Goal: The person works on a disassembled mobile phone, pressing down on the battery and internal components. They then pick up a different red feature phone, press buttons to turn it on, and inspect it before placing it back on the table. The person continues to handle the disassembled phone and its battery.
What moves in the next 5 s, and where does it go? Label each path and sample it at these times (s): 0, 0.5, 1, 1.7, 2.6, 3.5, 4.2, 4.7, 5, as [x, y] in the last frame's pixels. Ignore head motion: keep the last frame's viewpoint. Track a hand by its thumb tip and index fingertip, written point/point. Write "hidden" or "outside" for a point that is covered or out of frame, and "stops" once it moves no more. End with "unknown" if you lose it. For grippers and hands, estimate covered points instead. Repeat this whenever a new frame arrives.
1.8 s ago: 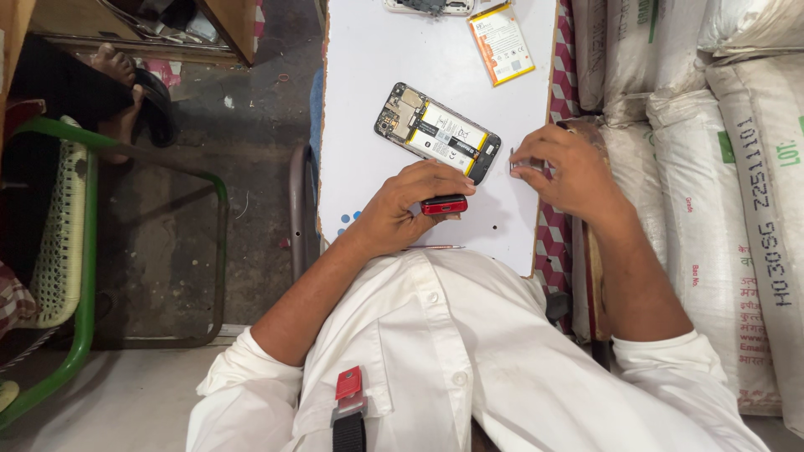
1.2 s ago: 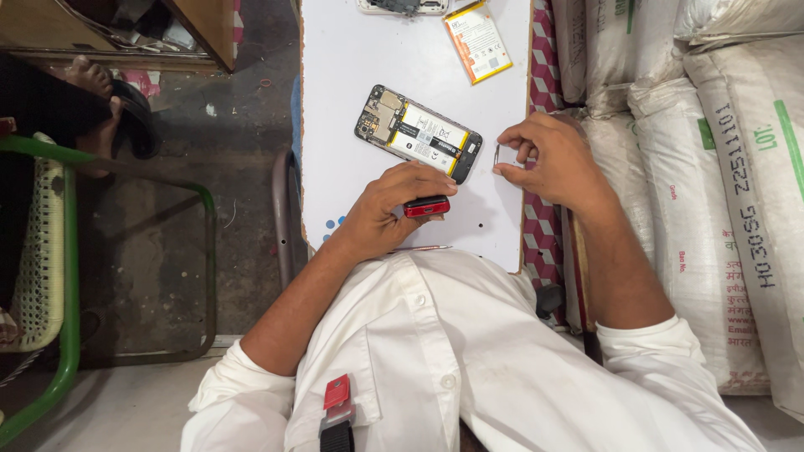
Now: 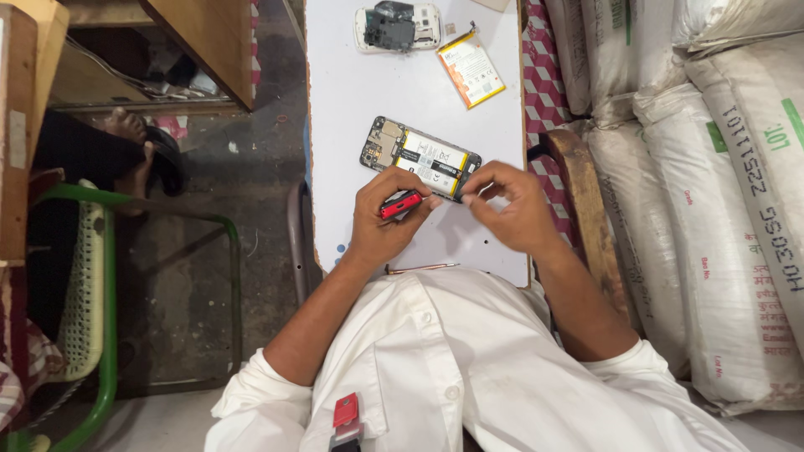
red and black feature phone: [401, 205] [409, 210] [410, 202] [435, 146] [451, 180] stops
thin metal pick tool: [470, 198] [455, 205] [452, 190] [511, 139] [474, 184] hidden [478, 175] [465, 180] [464, 181]
left hand: [441, 202]/[429, 188] [443, 211]/[440, 199] [446, 197]/[442, 190] [469, 149]/[463, 137] [478, 194]/[474, 170] [479, 190]/[474, 170] [482, 191]/[472, 170] [475, 193]/[474, 169] [473, 192]/[474, 171]
right hand: [466, 199]/[466, 188] [461, 205]/[457, 195] [466, 186]/[463, 182] [519, 138]/[530, 113] [473, 190]/[483, 187] [469, 190]/[468, 195] [484, 179]/[499, 172] [470, 181]/[481, 181] [471, 191]/[467, 192]

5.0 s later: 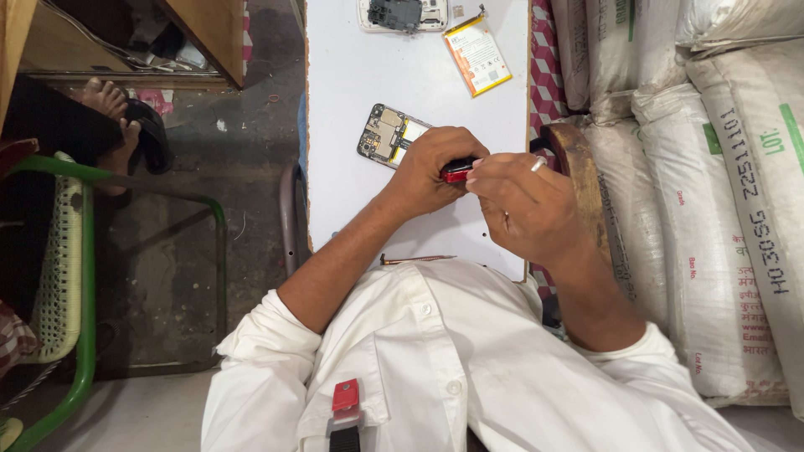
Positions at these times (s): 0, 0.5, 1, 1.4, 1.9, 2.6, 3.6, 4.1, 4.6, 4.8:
thin metal pick tool: [473, 172] [471, 173] [468, 174] [487, 162] [531, 155] [533, 151] [473, 167] stops
left hand: [479, 184]/[481, 162] [485, 179]/[481, 162] [474, 183]/[477, 158] [490, 180]/[480, 156] [497, 185]/[479, 166] [499, 188]/[481, 171] [481, 184]/[479, 160] stops
right hand: [479, 182]/[477, 183] [478, 184]/[470, 185] [469, 173]/[477, 177] [495, 165]/[507, 157] [537, 154]/[548, 148] [530, 154]/[543, 146] [478, 172]/[492, 166] [472, 181]/[482, 174] [475, 176]/[477, 176] [474, 183]/[471, 175]

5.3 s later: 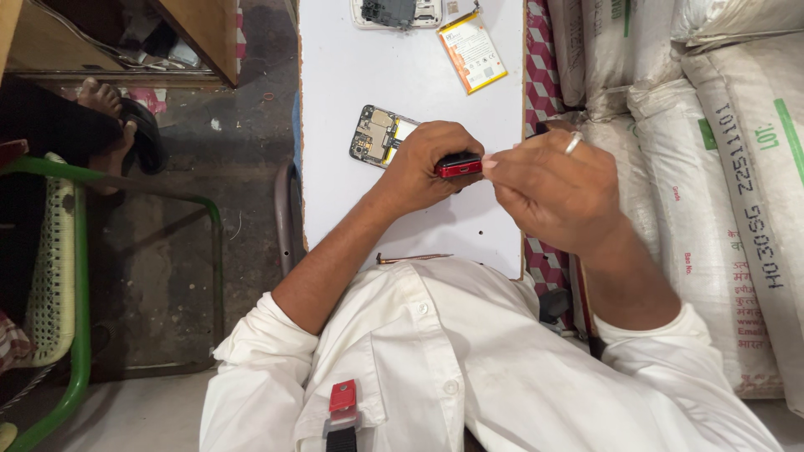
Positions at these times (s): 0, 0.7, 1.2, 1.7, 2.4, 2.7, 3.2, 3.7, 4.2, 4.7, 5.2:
red and black feature phone: [460, 166] [453, 164] [451, 163] [450, 162] [454, 168] [454, 169] [457, 170] [463, 169] [415, 86] [409, 76] [409, 67]
thin metal pick tool: [484, 167] [468, 164] hidden hidden hidden hidden hidden hidden hidden [465, 119] [466, 118]
left hand: [484, 177]/[475, 158] [478, 178]/[474, 157] [474, 178]/[472, 156] [475, 177]/[473, 154] [472, 180]/[476, 159] [467, 184]/[477, 161] [470, 184]/[476, 160] [476, 184]/[477, 163] [420, 96]/[441, 89] [437, 116]/[435, 68] [445, 120]/[440, 60]
right hand: [492, 168]/[494, 167] [477, 168]/[488, 162] [472, 169]/[481, 165] [468, 171]/[478, 166] [473, 172]/[477, 173] [473, 176]/[478, 177] [470, 190]/[468, 182] [498, 171]/[503, 173] [476, 131]/[471, 117] [468, 125]/[461, 111] [466, 126]/[460, 110]

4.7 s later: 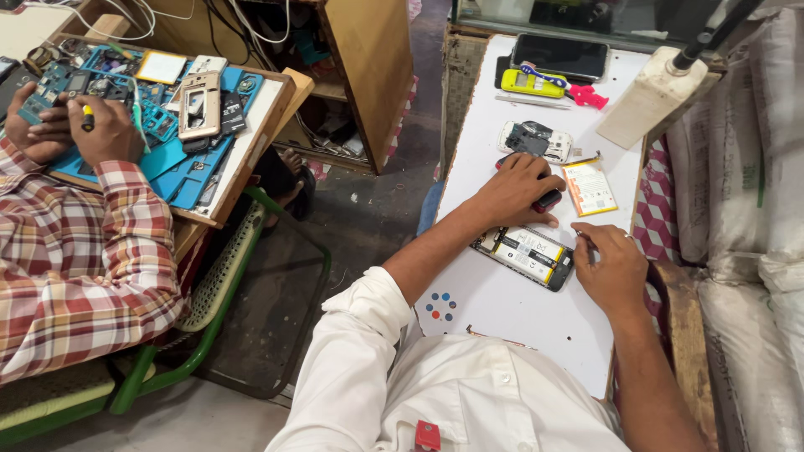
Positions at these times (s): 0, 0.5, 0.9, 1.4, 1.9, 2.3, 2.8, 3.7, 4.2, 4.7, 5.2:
left hand: [552, 226]/[560, 189] [559, 231]/[564, 184] [563, 225]/[568, 181] [548, 221]/[551, 195] [542, 263]/[543, 240] [538, 267]/[536, 249] stops

